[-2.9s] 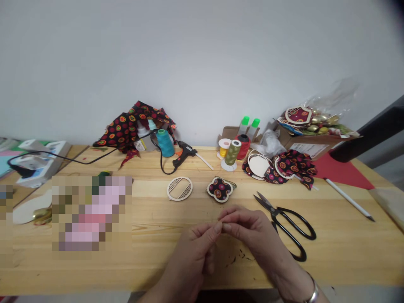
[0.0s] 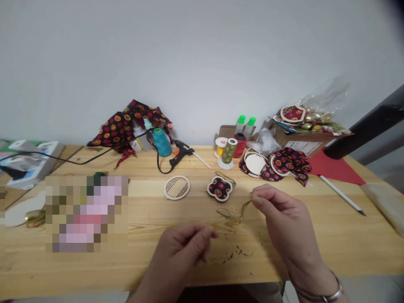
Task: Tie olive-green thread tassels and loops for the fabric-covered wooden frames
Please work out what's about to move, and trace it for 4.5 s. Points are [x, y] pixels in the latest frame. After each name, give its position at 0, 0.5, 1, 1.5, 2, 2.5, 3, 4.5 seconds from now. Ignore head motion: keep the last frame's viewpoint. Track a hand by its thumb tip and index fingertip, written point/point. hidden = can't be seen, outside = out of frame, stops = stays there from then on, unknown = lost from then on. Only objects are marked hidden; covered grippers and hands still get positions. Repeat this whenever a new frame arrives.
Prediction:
olive-green thread bundle: [240, 215] [222, 231] [217, 239] [210, 230] [213, 222] [200, 209] [198, 215] [208, 215]
flower-shaped fabric-covered wooden frame: [220, 189] [220, 189] [220, 189] [220, 189] [220, 189] [220, 177] [260, 162] [263, 159]
left hand: [210, 228]/[216, 238] [223, 239]/[226, 261] [219, 224]/[219, 231] [208, 193]/[208, 196] [210, 175]/[213, 181] [199, 182]/[202, 188] [194, 190]/[196, 195] [213, 212]/[208, 226]
right hand: [250, 199]/[253, 202] [222, 273]/[221, 278] [220, 284]/[220, 292] [221, 275]/[222, 281] [227, 262]/[221, 263] [227, 187]/[221, 185] [265, 178]/[260, 172] [207, 202]/[207, 207]

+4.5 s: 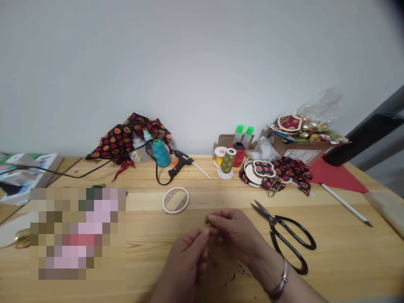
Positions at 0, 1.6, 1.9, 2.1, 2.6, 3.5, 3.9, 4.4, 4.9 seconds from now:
olive-green thread bundle: [209, 231] [204, 235] [207, 247] [208, 254] [218, 255] [219, 265] [221, 252] [220, 253] [216, 250]
black scissors: [279, 227] [279, 227] [279, 227] [279, 227] [279, 227] [279, 227] [279, 227] [279, 227] [266, 214]
left hand: [213, 227]/[209, 243] [207, 227]/[211, 234] [209, 235]/[214, 242] [211, 240]/[215, 249] [223, 252]/[225, 273] [187, 224]/[190, 215] [224, 239]/[236, 244] [226, 249]/[224, 266] [219, 244]/[218, 257]

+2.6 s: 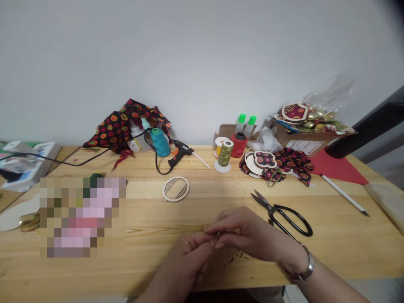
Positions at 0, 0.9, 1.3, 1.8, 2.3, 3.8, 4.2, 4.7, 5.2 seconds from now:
olive-green thread bundle: [217, 240] [217, 249] [219, 238] [218, 238] [214, 235] [213, 236] [214, 237] [212, 239] [208, 248]
black scissors: [277, 213] [277, 213] [277, 213] [277, 213] [265, 202] [244, 253] [244, 252] [244, 253] [244, 260]
left hand: [222, 237]/[223, 256] [186, 211]/[189, 203] [222, 225]/[234, 230] [225, 235]/[222, 249] [218, 230]/[217, 242] [219, 229]/[221, 231] [221, 230]/[224, 230] [219, 231]/[221, 231] [208, 220]/[210, 222]
right hand: [214, 243]/[202, 237] [229, 222]/[230, 232] [224, 228]/[226, 239] [223, 233]/[221, 241] [261, 208]/[257, 203] [250, 283]/[247, 288] [249, 282]/[243, 286] [252, 278]/[242, 286] [247, 289]/[246, 301]

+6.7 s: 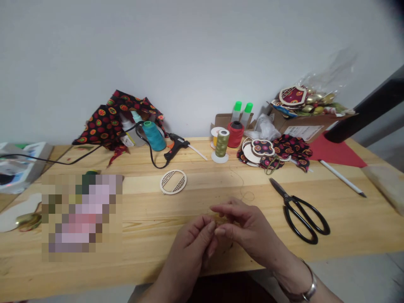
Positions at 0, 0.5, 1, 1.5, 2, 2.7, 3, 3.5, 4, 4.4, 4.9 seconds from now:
olive-green thread bundle: [214, 231] [210, 230] [215, 227] [201, 237] [202, 237] [203, 227] [204, 228] [201, 230] [210, 221] [211, 223] [208, 222]
left hand: [216, 219]/[216, 236] [210, 217]/[220, 230] [218, 222]/[219, 240] [197, 208]/[196, 212] [199, 208]/[202, 215] [202, 204]/[202, 217] [204, 205]/[205, 218] [201, 204]/[200, 217] [213, 212]/[217, 215] [213, 214]/[217, 214] [209, 212]/[213, 221]
right hand: [214, 228]/[209, 210] [217, 216]/[223, 226] [220, 213]/[222, 224] [220, 237]/[216, 244] [226, 224]/[227, 233] [224, 227]/[221, 232] [224, 240]/[225, 245] [230, 232]/[231, 242] [214, 220]/[213, 231] [213, 219]/[208, 227] [225, 217]/[220, 216]

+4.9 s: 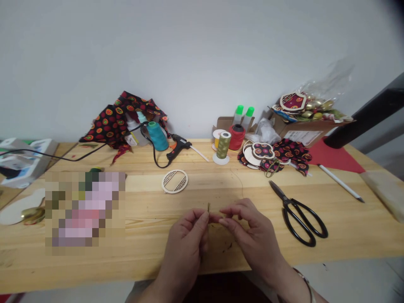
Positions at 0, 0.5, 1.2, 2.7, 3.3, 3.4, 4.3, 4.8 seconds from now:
olive-green thread bundle: [208, 221] [213, 221] [217, 224] [205, 219] [206, 217] [208, 217] [211, 216] [212, 219]
left hand: [210, 211]/[213, 220] [213, 219]/[213, 229] [215, 220]/[219, 232] [207, 210]/[213, 221] [210, 212]/[206, 222] [211, 211]/[209, 227] [214, 213]/[215, 219] [213, 216]/[213, 226]
right hand: [225, 216]/[221, 215] [218, 216]/[218, 220] [222, 212]/[224, 226] [231, 212]/[232, 213] [216, 229]/[214, 226] [216, 221]/[209, 229] [218, 222]/[216, 228] [217, 224]/[216, 229]

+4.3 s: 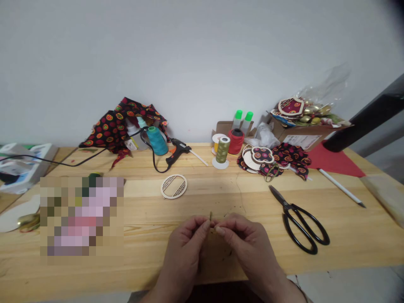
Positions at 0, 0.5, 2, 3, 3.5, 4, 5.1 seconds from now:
olive-green thread bundle: [211, 223] [211, 226] [216, 229] [219, 231] [219, 236] [218, 237] [213, 223]
left hand: [213, 220]/[214, 225] [213, 222]/[212, 233] [215, 229]/[215, 242] [218, 230]/[216, 249] [222, 233]/[217, 253] [222, 232]/[217, 253] [219, 232]/[225, 233]
right hand: [217, 229]/[215, 236] [217, 231]/[216, 236] [220, 226]/[220, 232] [220, 234]/[214, 224] [217, 239]/[213, 233] [215, 237]/[216, 237] [219, 224]/[217, 221]

